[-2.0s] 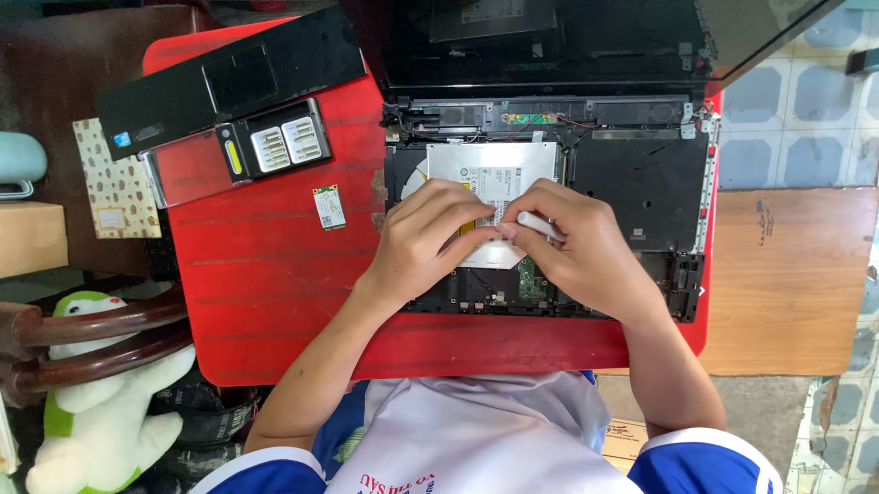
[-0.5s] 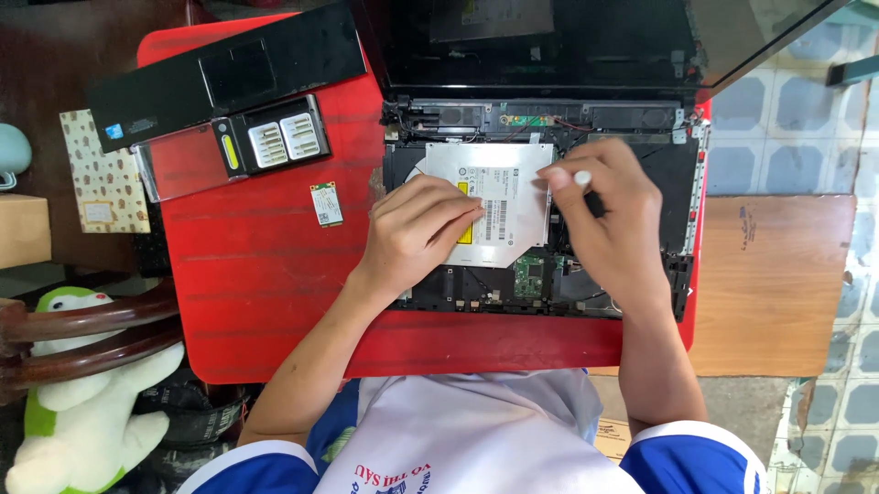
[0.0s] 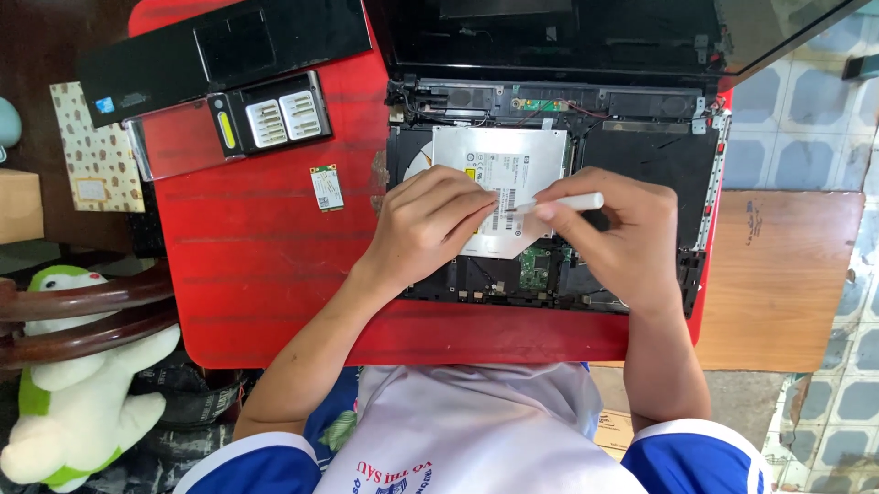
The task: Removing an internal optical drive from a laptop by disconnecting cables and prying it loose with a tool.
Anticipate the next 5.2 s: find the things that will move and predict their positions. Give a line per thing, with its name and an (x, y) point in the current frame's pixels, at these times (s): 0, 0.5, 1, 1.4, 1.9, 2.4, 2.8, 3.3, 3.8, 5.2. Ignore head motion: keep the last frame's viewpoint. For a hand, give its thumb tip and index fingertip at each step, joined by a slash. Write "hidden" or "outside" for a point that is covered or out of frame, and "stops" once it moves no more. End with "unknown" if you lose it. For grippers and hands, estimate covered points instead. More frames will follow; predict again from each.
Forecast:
white precision screwdriver: (558, 204) (545, 204) (543, 202) (546, 200) (542, 204) (550, 196) (549, 195) (545, 196) stops
right hand: (536, 198)/(539, 202) (519, 198)/(525, 197) (518, 196)/(526, 191) (526, 195)/(527, 195) (526, 199)/(530, 201) (529, 189)/(534, 188) (524, 187)/(528, 186) stops

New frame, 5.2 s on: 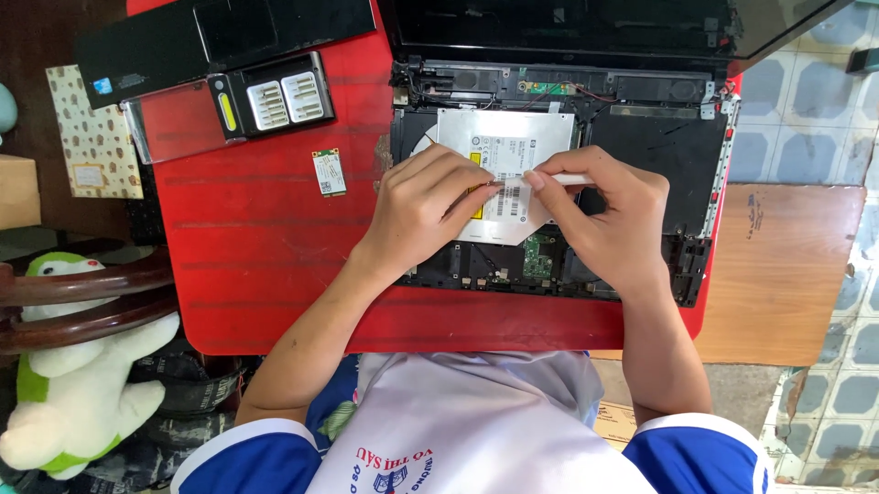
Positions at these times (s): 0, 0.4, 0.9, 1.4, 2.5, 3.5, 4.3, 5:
white precision screwdriver: (549, 180) (549, 181) (595, 208) (602, 211) (583, 225) (582, 224) (580, 228) (577, 231)
left hand: (490, 178)/(489, 182) (495, 182)/(492, 178) (513, 203)/(499, 182) (527, 230)/(543, 196) (525, 232)/(544, 196) (522, 232)/(542, 196) (523, 235)/(547, 202) (527, 244)/(552, 219)
right hand: (530, 170)/(536, 172) (529, 171)/(534, 173) (577, 211)/(581, 207) (579, 216)/(581, 211) (584, 226)/(570, 226) (562, 226)/(577, 231) (568, 225)/(565, 216) (554, 236)/(561, 222)

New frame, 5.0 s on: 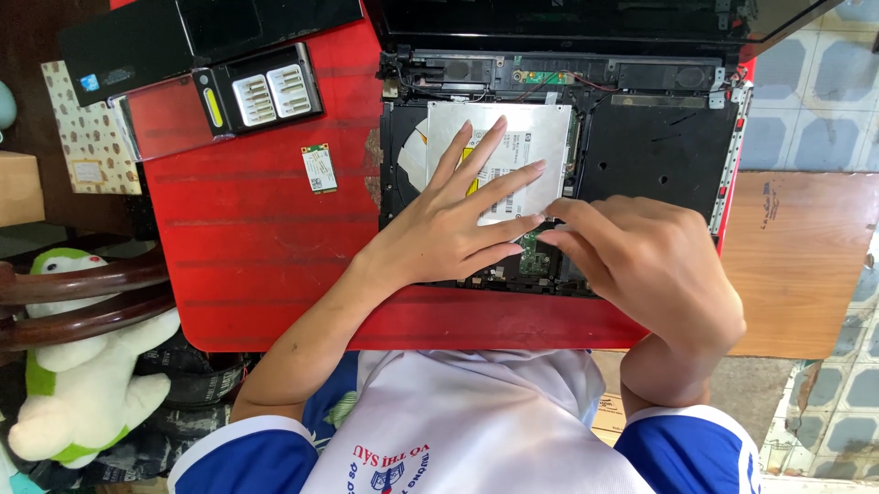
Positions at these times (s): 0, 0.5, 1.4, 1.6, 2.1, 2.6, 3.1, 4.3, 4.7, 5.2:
white precision screwdriver: (577, 231) (598, 218) (588, 222) (588, 223) (594, 234) (595, 235) (591, 235) (570, 235) (558, 224) (581, 235)
right hand: (552, 236)/(560, 220) (573, 219)/(589, 207) (559, 225)/(570, 211) (560, 226)/(572, 216) (564, 222)/(570, 218) (565, 221)/(573, 218) (560, 221)/(572, 219) (551, 230)/(569, 224) (549, 230)/(557, 219) (566, 232)/(576, 215)

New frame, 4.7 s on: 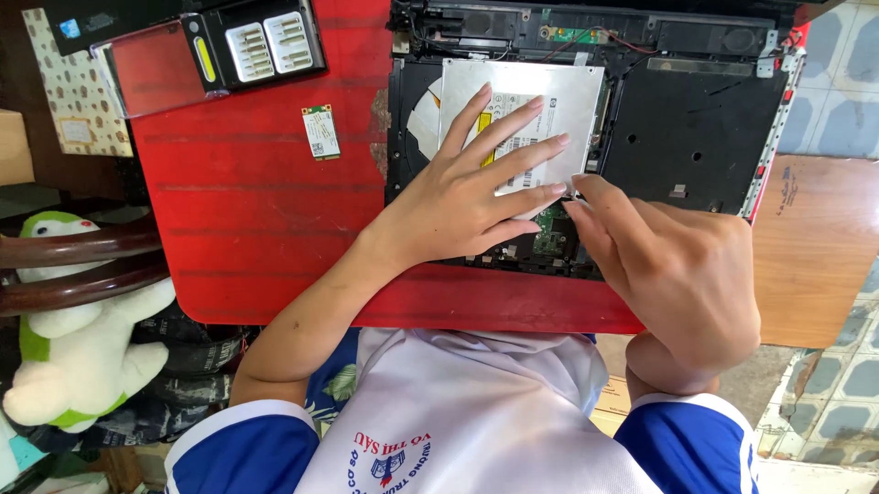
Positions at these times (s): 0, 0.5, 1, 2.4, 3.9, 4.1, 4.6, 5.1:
white precision screwdriver: (585, 202) (609, 214) (597, 206) (602, 210) (589, 206) (587, 200) (584, 202) (590, 212)
right hand: (575, 208)/(584, 196) (592, 211)/(604, 192) (586, 208)/(592, 203) (569, 211)/(609, 181) (582, 206)/(596, 205) (571, 203)/(591, 168) (581, 206)/(587, 184) (588, 216)/(593, 203)

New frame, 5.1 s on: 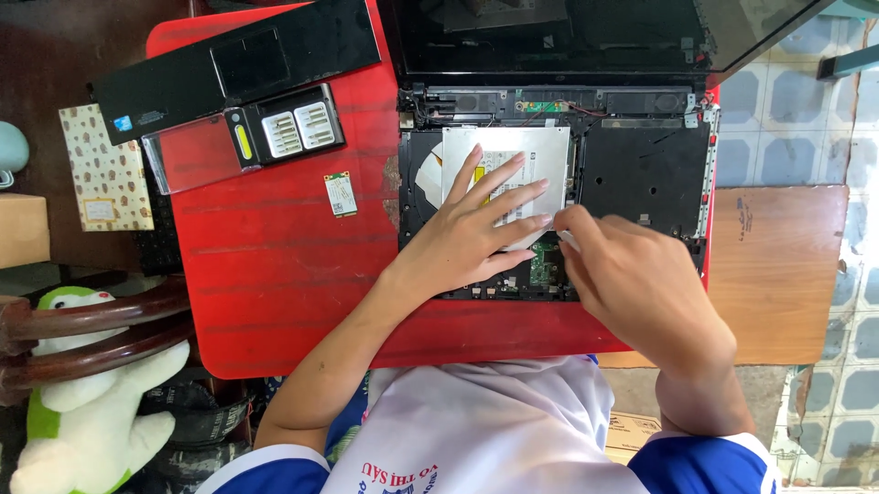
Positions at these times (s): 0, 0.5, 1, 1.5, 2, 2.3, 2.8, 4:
white precision screwdriver: (570, 240) (577, 239) (586, 238) (576, 232) (601, 216) (594, 221) (577, 226) (610, 126)
left hand: (533, 253)/(551, 222) (531, 249)/(544, 220) (533, 253)/(546, 219) (529, 244)/(545, 206) (526, 245)/(553, 200) (531, 240)/(565, 207) (531, 237)/(563, 211) (420, 133)/(431, 124)
right hand: (569, 243)/(571, 232) (573, 235)/(574, 232) (569, 235)/(576, 230) (567, 224)/(572, 223) (583, 213)/(576, 210) (582, 222)/(572, 212) (609, 252)/(576, 238) (592, 118)/(593, 105)

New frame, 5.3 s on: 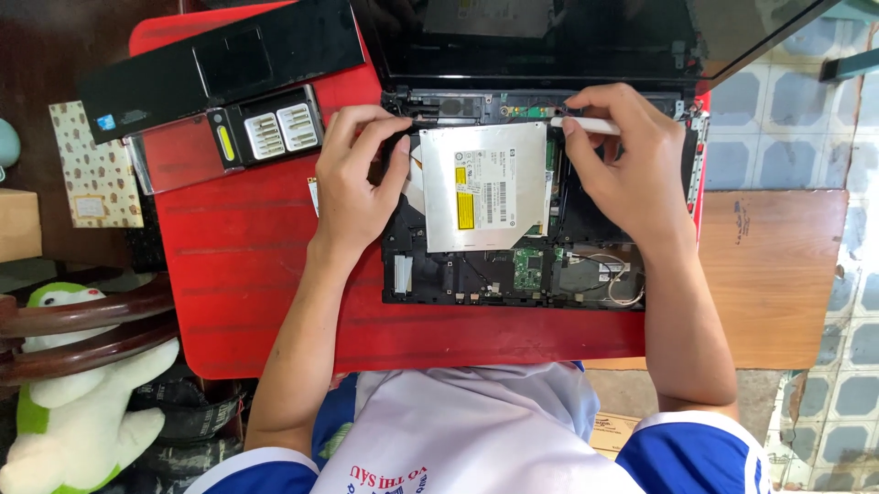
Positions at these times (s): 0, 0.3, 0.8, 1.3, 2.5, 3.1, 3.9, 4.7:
white precision screwdriver: (585, 125) (589, 127) (583, 130) (584, 127) (585, 140) (567, 153) (560, 174) (573, 184)
left hand: (403, 135)/(407, 121) (401, 132)/(413, 124) (404, 138)/(410, 125) (408, 138)/(412, 125) (410, 142)/(413, 127) (429, 158)/(428, 143) (443, 167)/(451, 156) (449, 171)/(446, 147)
right hand: (573, 119)/(569, 111) (573, 119)/(571, 102) (569, 124)/(565, 114) (572, 122)/(569, 112) (568, 127)/(572, 113) (546, 145)/(551, 130) (544, 167)/(540, 155) (560, 172)/(564, 160)

